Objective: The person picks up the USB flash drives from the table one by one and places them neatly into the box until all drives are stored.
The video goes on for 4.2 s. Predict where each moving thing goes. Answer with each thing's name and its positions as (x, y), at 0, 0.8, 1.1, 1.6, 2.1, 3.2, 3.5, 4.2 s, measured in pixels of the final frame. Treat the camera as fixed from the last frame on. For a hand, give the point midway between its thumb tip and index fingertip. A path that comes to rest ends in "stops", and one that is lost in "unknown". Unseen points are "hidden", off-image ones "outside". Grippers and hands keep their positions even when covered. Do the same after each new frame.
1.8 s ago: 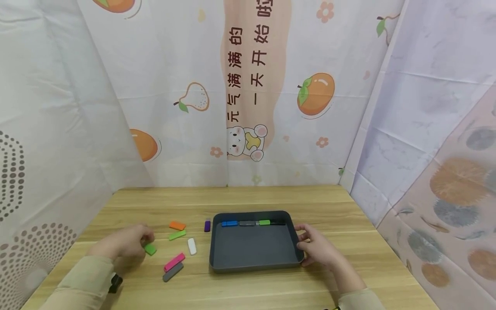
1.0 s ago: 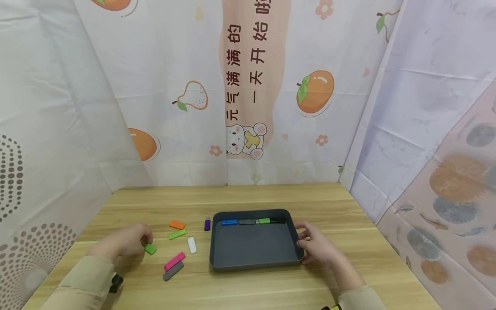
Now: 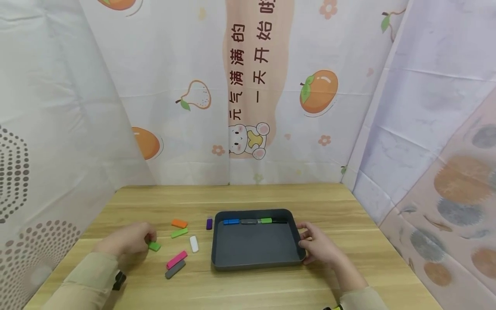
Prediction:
green USB flash drive: (154, 246) (157, 243) (163, 238) (174, 231) (185, 226) (221, 210) (234, 206) (259, 200)
left hand: (141, 249) (147, 249) (154, 244) (166, 238) (178, 231) (215, 217) (229, 212) (256, 206)

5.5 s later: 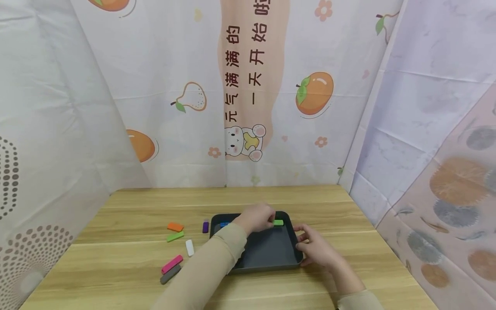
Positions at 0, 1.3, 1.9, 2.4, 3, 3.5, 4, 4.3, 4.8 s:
left hand: (270, 228) (274, 232) (273, 230) (272, 228) (272, 215) (267, 208) (252, 203) (241, 198) (221, 198)

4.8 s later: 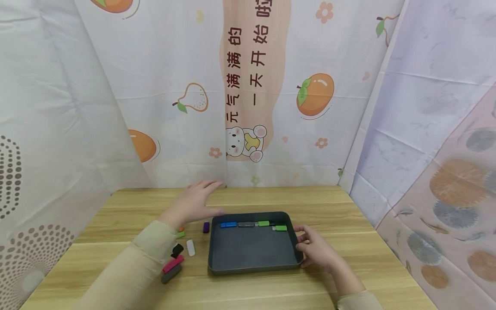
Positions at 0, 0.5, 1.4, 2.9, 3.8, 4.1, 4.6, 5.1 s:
left hand: (222, 198) (202, 202) (178, 208) (173, 225) (172, 233) stops

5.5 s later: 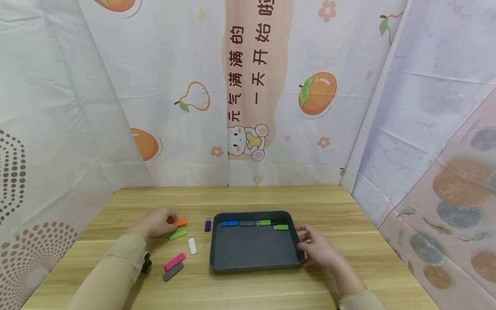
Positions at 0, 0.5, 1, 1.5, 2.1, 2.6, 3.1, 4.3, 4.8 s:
orange USB flash drive: (179, 223) (179, 219) (184, 215) (191, 211) (201, 210) (209, 209) (218, 208) (240, 205) (250, 207)
left hand: (172, 230) (174, 226) (179, 223) (185, 217) (197, 217) (206, 216) (214, 215) (236, 211) (247, 212)

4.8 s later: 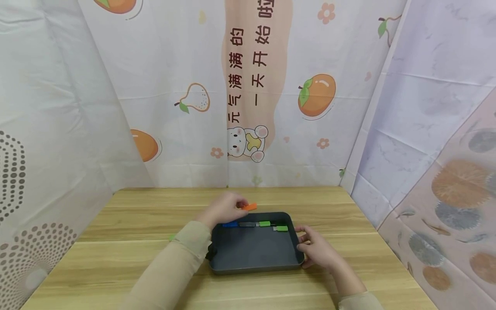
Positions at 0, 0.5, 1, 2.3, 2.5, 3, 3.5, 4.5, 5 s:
orange USB flash drive: (250, 208) (256, 211) (261, 214) (266, 225) stops
left hand: (246, 212) (253, 216) (256, 220) (259, 230) (259, 232) (260, 232) (260, 232) (261, 225) (258, 217)

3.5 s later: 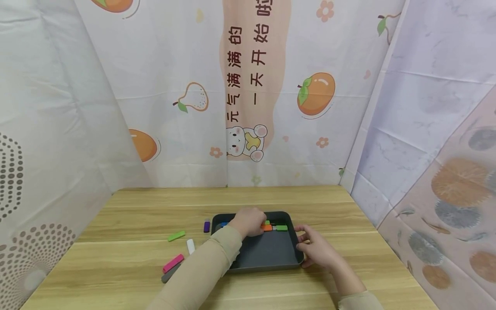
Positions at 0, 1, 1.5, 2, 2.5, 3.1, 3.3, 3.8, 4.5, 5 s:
left hand: (259, 232) (260, 224) (257, 217) (243, 209) (224, 209) (199, 210) (193, 211) (183, 215) (176, 226) (175, 232)

